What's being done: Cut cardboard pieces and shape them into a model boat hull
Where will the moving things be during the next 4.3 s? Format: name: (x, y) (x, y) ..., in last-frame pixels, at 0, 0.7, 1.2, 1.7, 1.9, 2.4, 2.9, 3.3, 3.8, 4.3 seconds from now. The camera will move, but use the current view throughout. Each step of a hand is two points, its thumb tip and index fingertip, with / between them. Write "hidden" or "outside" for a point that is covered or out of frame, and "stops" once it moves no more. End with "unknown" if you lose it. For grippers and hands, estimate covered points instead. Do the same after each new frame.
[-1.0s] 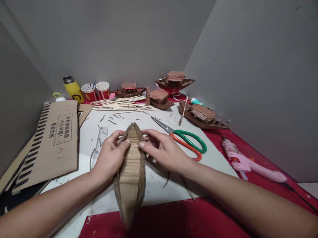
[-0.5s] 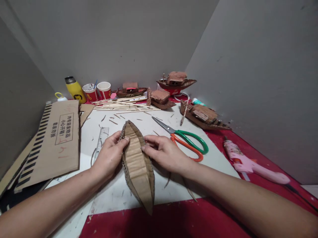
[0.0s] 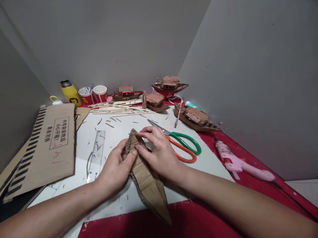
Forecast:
cardboard boat hull: (146, 178) (151, 188) (135, 180) (132, 192) stops
long tapered cardboard strip: (156, 180) (159, 188) (199, 177) (166, 185) (155, 184) (142, 179) (142, 193) (145, 189) (147, 186) (150, 188)
left hand: (139, 149)/(141, 138) (145, 153)/(150, 141) (131, 140)/(128, 130) (164, 170)/(164, 159) (164, 174)/(154, 159) (158, 172)/(140, 160) (160, 168)/(150, 166) (162, 170)/(149, 161) (162, 170)/(149, 161) (160, 172)/(152, 157)
right hand: (139, 144)/(134, 137) (138, 142)/(141, 143) (159, 114)/(159, 119) (144, 133)/(144, 138) (150, 128)/(147, 136) (145, 153)/(148, 155) (147, 154)/(152, 160) (146, 155)/(153, 160) (147, 154)/(153, 157) (144, 158)/(152, 159)

